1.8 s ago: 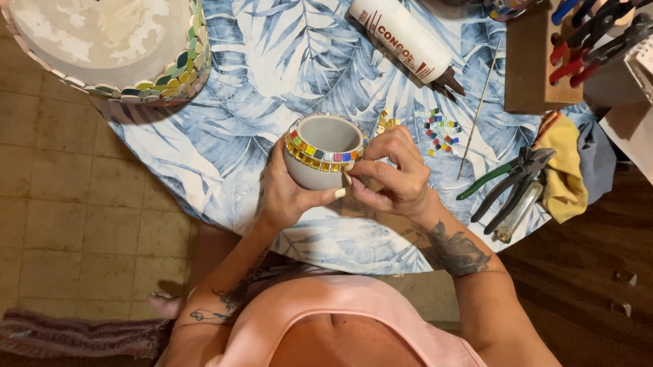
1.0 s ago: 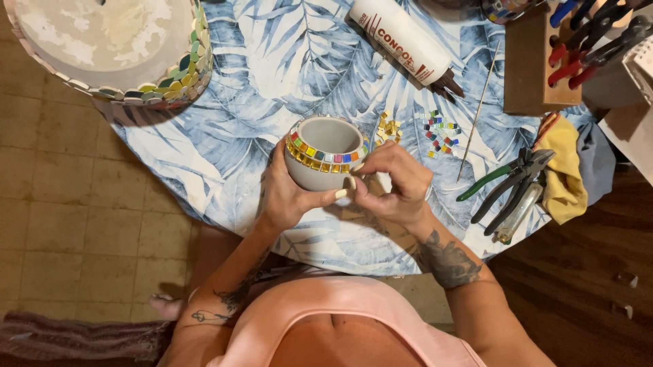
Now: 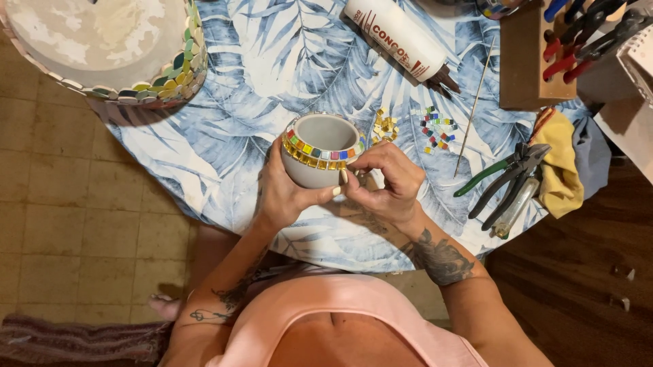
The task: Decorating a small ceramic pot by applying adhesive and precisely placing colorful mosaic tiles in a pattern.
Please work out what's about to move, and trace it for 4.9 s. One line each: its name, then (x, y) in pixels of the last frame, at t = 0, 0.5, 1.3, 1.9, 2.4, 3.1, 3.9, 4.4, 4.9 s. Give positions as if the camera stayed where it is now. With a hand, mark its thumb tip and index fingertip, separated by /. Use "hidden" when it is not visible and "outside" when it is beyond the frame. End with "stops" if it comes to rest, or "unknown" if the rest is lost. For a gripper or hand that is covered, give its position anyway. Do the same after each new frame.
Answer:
right hand: (341, 168)/(353, 166) (344, 179)/(349, 179) (349, 175)/(351, 173) (352, 174)/(352, 174) (345, 173)/(355, 165) (342, 172)/(354, 164) (342, 170)/(353, 164) (350, 178)/(353, 173) (349, 175)/(351, 175)

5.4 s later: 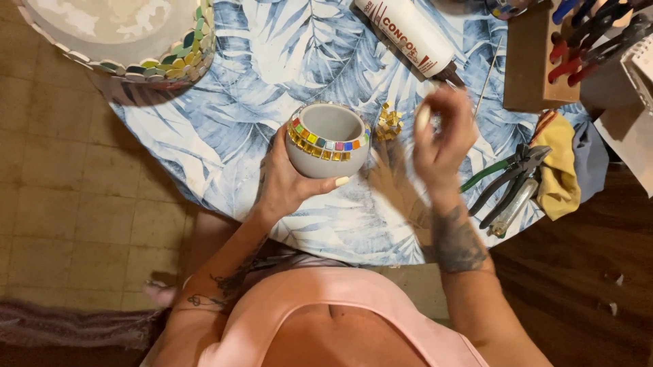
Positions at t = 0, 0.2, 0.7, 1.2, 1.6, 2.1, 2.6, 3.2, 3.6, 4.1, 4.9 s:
small gray ceramic pot: (328, 141) (336, 141) (346, 146) (335, 140) (330, 139) (331, 139) (333, 139) (337, 140) (340, 142) (344, 142) (349, 142)
white glue bottle: (407, 34) (408, 32) (508, 35) (548, 160) (522, 181) (535, 175) (538, 179) (535, 180) (535, 174) (541, 166) (410, 27)
left hand: (340, 184)/(295, 119) (345, 180)/(317, 115) (350, 183)/(340, 120) (341, 175)/(338, 120) (354, 175)/(322, 112) (351, 174)/(322, 118) (355, 173)/(325, 116) (357, 178)/(333, 117) (358, 182)/(336, 120) (364, 179)/(340, 118) (353, 177)/(343, 111)
right hand: (422, 106)/(427, 93) (412, 80)/(450, 29) (467, 63)/(500, 10) (456, 190)/(547, 114) (400, 179)/(520, 131) (397, 150)/(488, 110) (400, 152)/(486, 117) (420, 169)/(531, 142) (436, 177)/(530, 158) (434, 168)/(514, 147) (425, 56)/(444, 24)

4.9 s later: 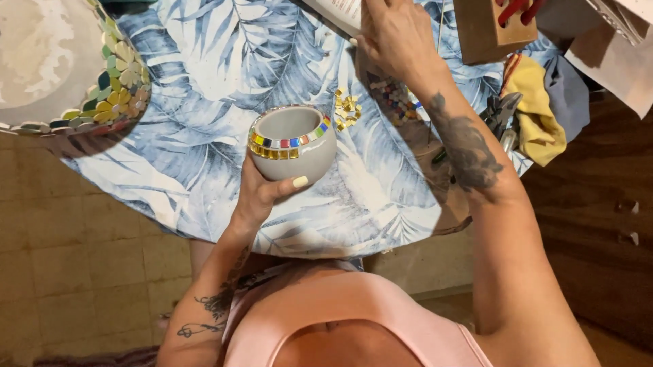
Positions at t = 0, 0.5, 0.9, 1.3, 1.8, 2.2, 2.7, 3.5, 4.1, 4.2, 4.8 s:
white glue bottle: (339, 10) (365, 1) stops
gold square mosaic tile: hidden hidden (348, 126) (352, 131) (365, 131) (324, 157) (305, 152) stops
left hand: (301, 181)/(281, 115) (315, 180)/(286, 117) (311, 179)/(273, 114) (313, 180)/(276, 115) (315, 180)/(271, 113) (315, 177)/(270, 113) (305, 184)/(268, 119) (307, 183)/(274, 115) stops
right hand: (362, 36)/outside (341, 132)/(340, 122) (350, 131)/(355, 122) (358, 133)/(365, 112) (367, 133)/(370, 122) (323, 161)/(328, 152) (308, 157)/(311, 145) (311, 157)/(316, 154) stops

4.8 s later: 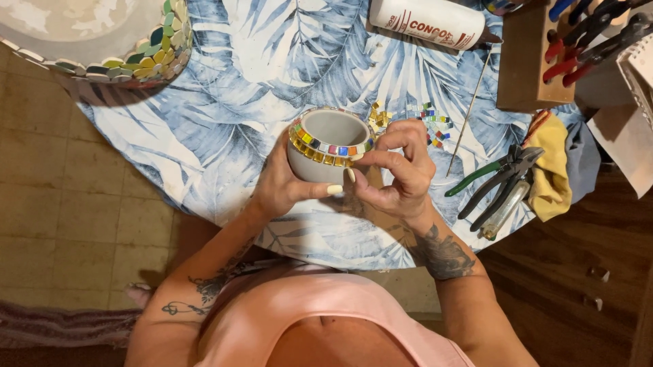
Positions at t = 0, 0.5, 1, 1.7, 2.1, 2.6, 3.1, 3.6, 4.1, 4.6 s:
right hand: (350, 167)/(359, 162) (352, 165)/(359, 160) (353, 165)/(360, 160) (354, 164)/(360, 162) (355, 165)/(361, 163) (354, 168)/(362, 161) (354, 165)/(360, 161) (355, 170)/(362, 163) (363, 178)/(362, 174) (360, 177)/(358, 170)

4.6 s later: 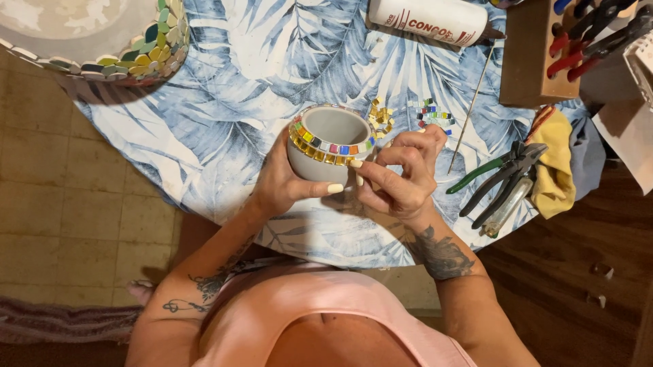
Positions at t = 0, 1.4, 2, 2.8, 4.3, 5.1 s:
gold square mosaic tile: (340, 160) (341, 160) (341, 160) (340, 160) (324, 154) (326, 157)
gold square mosaic tile: (350, 161) (352, 161) (350, 161) (350, 160) (335, 155) (337, 158)
right hand: (360, 175)/(357, 168) (359, 169)/(365, 158) (355, 164)/(360, 160) (398, 142)/(400, 130) (379, 136)/(385, 129) (373, 133)/(381, 130)

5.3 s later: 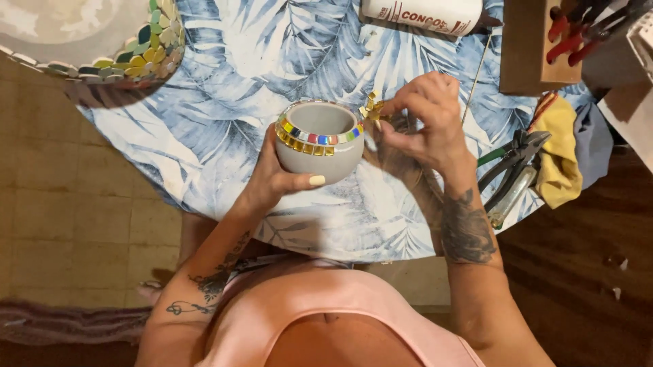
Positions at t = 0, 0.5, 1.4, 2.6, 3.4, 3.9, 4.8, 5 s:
thin wooden skewer: (475, 82) (475, 82) (475, 82) hidden (457, 131) (505, 190) (484, 200) (484, 204)
gold square mosaic tile: (377, 119) (338, 153) (338, 150) (334, 153) (339, 155) (337, 148) stops
left hand: (328, 185)/(305, 113) (334, 187)/(308, 114) (323, 186)/(302, 117) (322, 182)/(310, 116) (314, 188)/(323, 126) (322, 185)/(315, 122) (334, 185)/(300, 118) (339, 185)/(307, 117)
right hand: (378, 121)/(388, 116) (340, 152)/(348, 151) (341, 153)/(349, 152) (460, 132)/(467, 137) (477, 124)/(560, 46) (416, 186)/(391, 168) (354, 170)/(354, 167) (351, 170)/(350, 165)

